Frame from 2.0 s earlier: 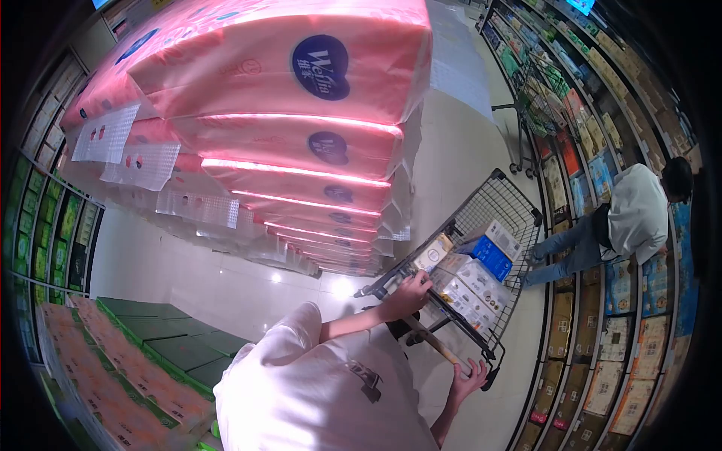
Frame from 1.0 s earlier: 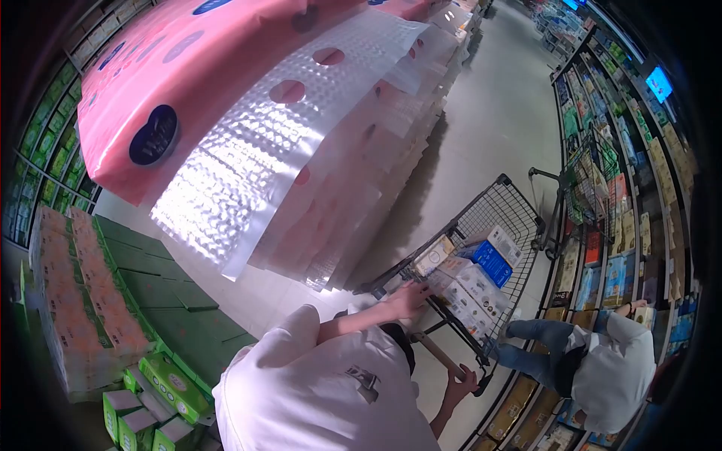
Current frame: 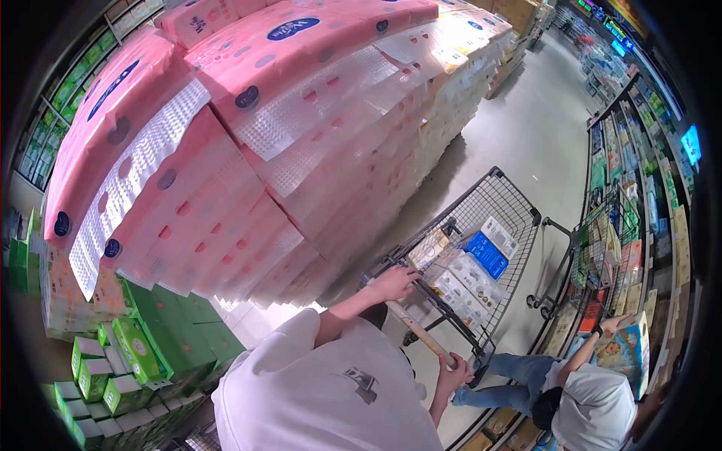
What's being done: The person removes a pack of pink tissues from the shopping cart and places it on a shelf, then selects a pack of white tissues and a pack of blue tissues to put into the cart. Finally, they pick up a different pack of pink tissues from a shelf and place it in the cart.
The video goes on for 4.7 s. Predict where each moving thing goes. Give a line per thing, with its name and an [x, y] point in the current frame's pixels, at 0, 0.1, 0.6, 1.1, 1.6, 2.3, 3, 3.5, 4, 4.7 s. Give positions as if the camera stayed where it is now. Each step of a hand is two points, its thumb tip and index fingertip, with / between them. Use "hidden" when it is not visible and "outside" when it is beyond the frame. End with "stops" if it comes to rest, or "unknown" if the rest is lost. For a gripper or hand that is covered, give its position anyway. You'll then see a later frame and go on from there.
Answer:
metal shopping cart: [466, 262] [468, 251] [476, 210] [476, 189] [472, 121] stops
pink Weijia tissue pack: [282, 54] [282, 54] [282, 54] [282, 54] [282, 54] [282, 54] [294, 65] [337, 124] [344, 150] [463, 209]
left hand: [413, 289]/[418, 278] [417, 279]/[422, 268] [429, 234]/[432, 225] [426, 222]/[423, 221] [427, 191]/[433, 186] [324, 129]/[347, 110] [295, 152]/[319, 144] [283, 155]/[317, 127] [351, 132]/[380, 115] [453, 160]/[442, 147]
right hand: [440, 358]/[452, 356] [444, 348]/[456, 346] [461, 302]/[465, 296] [474, 276]/[478, 271] [418, 177]/[409, 159] [319, 141]/[320, 93] [359, 133]/[357, 113] [429, 198]/[440, 167] [467, 164]/[446, 151] [518, 189]/[502, 187]

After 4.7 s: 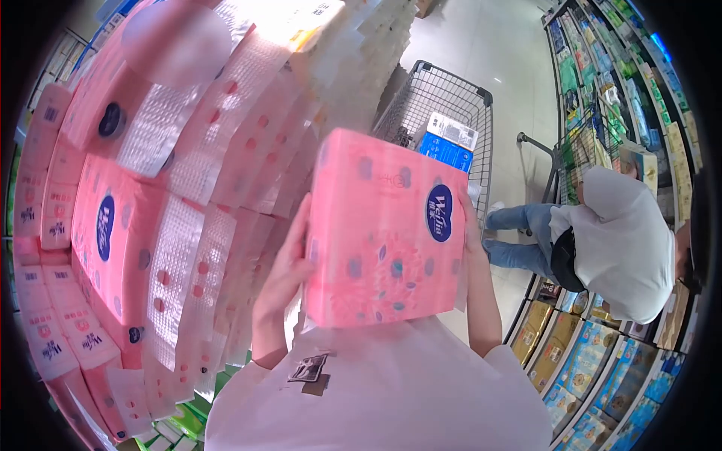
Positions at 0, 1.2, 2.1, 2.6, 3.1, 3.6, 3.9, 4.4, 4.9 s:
metal shopping cart: [440, 135] [440, 135] [440, 115] [436, 91] [453, 66] [472, 46] [477, 35] [473, 18] [472, 6]
pink Weijia tissue pack: [386, 231] [444, 127] [475, 67] stops
left hand: [312, 251]/[310, 199] [438, 105]/[431, 102] [388, 195]/[384, 179] [398, 161]/[394, 147] [411, 122]/[404, 113] [432, 83]/[424, 81] [437, 58]/[430, 63] [437, 36]/[432, 40] [440, 25]/[435, 24]
right hand: [459, 188]/[437, 183] [477, 118]/[480, 117] [466, 198]/[467, 191] [451, 198]/[463, 184] [456, 153]/[466, 139] [474, 113]/[480, 102] [475, 93]/[480, 87] [469, 60]/[475, 58] [471, 39]/[476, 35]

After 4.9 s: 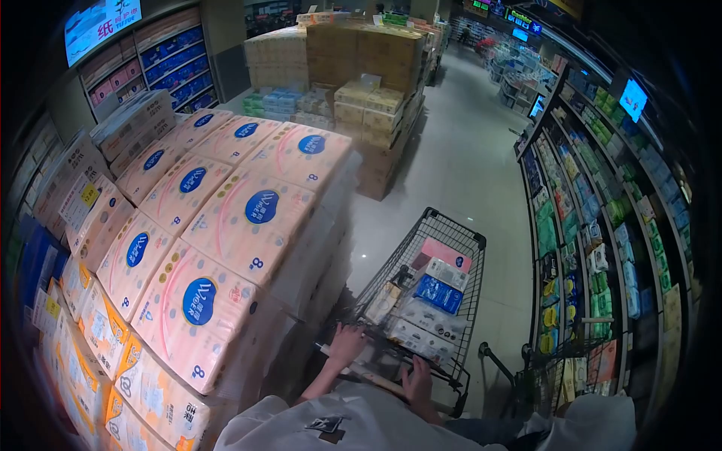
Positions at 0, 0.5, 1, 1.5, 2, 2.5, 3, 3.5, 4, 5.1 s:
metal shopping cart: [423, 302] [436, 251] [451, 209] [457, 182] [461, 156] [460, 138] [462, 123] [463, 109] [462, 101] [461, 86]
left hand: [367, 338]/[364, 327] [389, 290]/[385, 280] [411, 240]/[406, 234] [422, 206]/[417, 202] [430, 172]/[427, 169] [429, 148]/[433, 146] [430, 128]/[434, 127] [435, 113]/[437, 113] [438, 104]/[439, 103] [445, 89]/[447, 89]
right hand: [404, 370]/[415, 357] [428, 316]/[435, 303] [446, 260]/[451, 250] [453, 223]/[459, 215] [457, 185]/[462, 181] [460, 161]/[464, 158] [462, 141]/[465, 139] [464, 127]/[466, 124] [464, 115]/[466, 113] [467, 98]/[467, 96]

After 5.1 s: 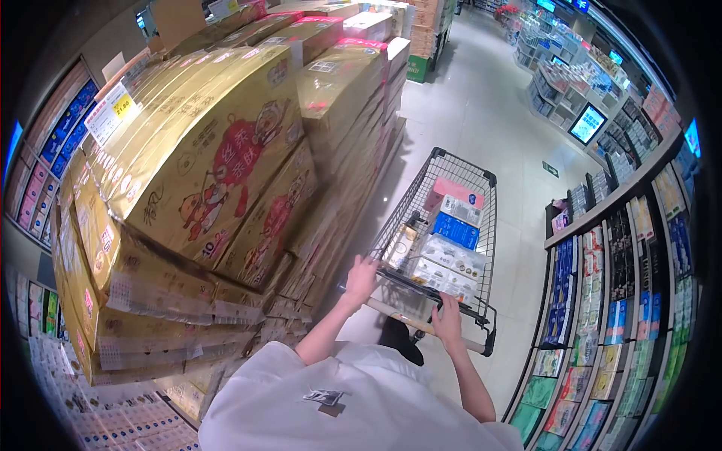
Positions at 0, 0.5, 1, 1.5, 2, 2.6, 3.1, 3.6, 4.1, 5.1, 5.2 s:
metal shopping cart: [438, 242] [451, 205] [454, 173] [458, 140] [453, 128] [454, 109] [454, 102] stops
pale pink and white tissue pack with gold trim: [397, 53] [397, 53] [397, 53] [397, 53] [397, 53] [397, 53] [397, 53] [397, 53] [397, 50] [435, 70] [446, 75]
left hand: [372, 275]/[380, 266] [394, 228]/[400, 222] [404, 182]/[408, 177] [421, 143]/[421, 141] [425, 122]/[424, 120] [426, 102]/[425, 101] [429, 93]/[428, 93] [408, 82]/[407, 84] [389, 71]/[393, 67] [422, 62]/[432, 71] [434, 68]/[443, 77]
right hand: [436, 308]/[442, 294] [453, 257]/[458, 244] [459, 208]/[463, 198] [464, 166]/[468, 157] [466, 147]/[469, 138] [472, 123]/[473, 123] [475, 118]/[476, 119] [461, 90]/[459, 89] [397, 56]/[382, 46] [454, 70]/[452, 64] [463, 75]/[463, 67]

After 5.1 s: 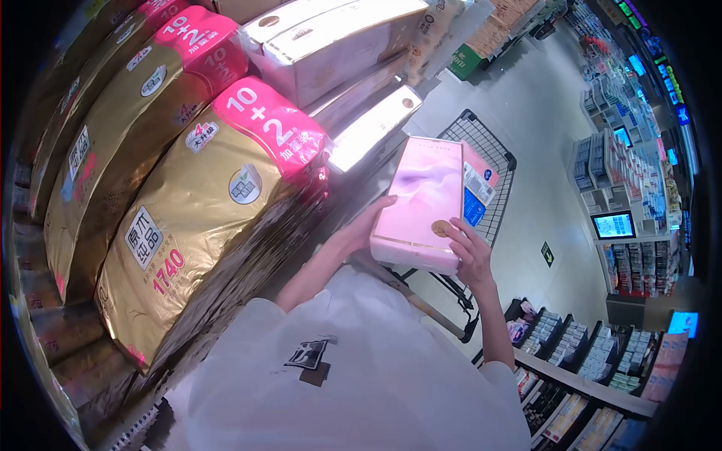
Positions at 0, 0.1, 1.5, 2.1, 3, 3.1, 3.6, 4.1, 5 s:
pale pink and white tissue pack with gold trim: [421, 203] [435, 224] [476, 186] [476, 161] [462, 163] stops
left hand: [394, 192]/[414, 203] [412, 217]/[427, 224] [457, 189]/[472, 191] [467, 159]/[480, 164] [456, 158]/[465, 167] [451, 160]/[459, 169] [443, 179]/[438, 184] [406, 218]/[401, 216] [421, 205]/[408, 210]
right hand: [447, 247]/[448, 242] [458, 264]/[465, 260] [500, 207]/[498, 177] [476, 149]/[478, 137] [474, 150]/[475, 140] [470, 153]/[472, 144] [467, 192]/[473, 172] [455, 286]/[460, 277] [459, 273]/[467, 266]

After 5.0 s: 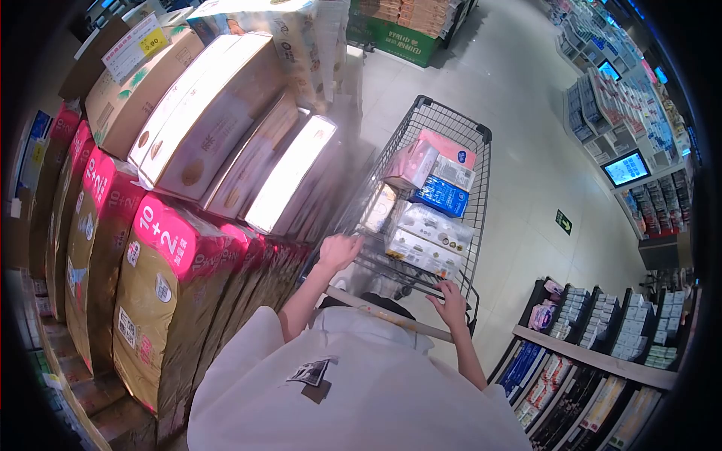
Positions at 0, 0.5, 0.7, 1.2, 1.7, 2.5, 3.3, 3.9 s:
left hand: [362, 239]/[353, 246] [370, 241]/[361, 247] [373, 247]/[366, 250] [379, 256]/[370, 258] [380, 255]/[369, 258] stops
right hand: [428, 298]/[436, 288] [435, 296]/[444, 287] [438, 298]/[446, 289] stops

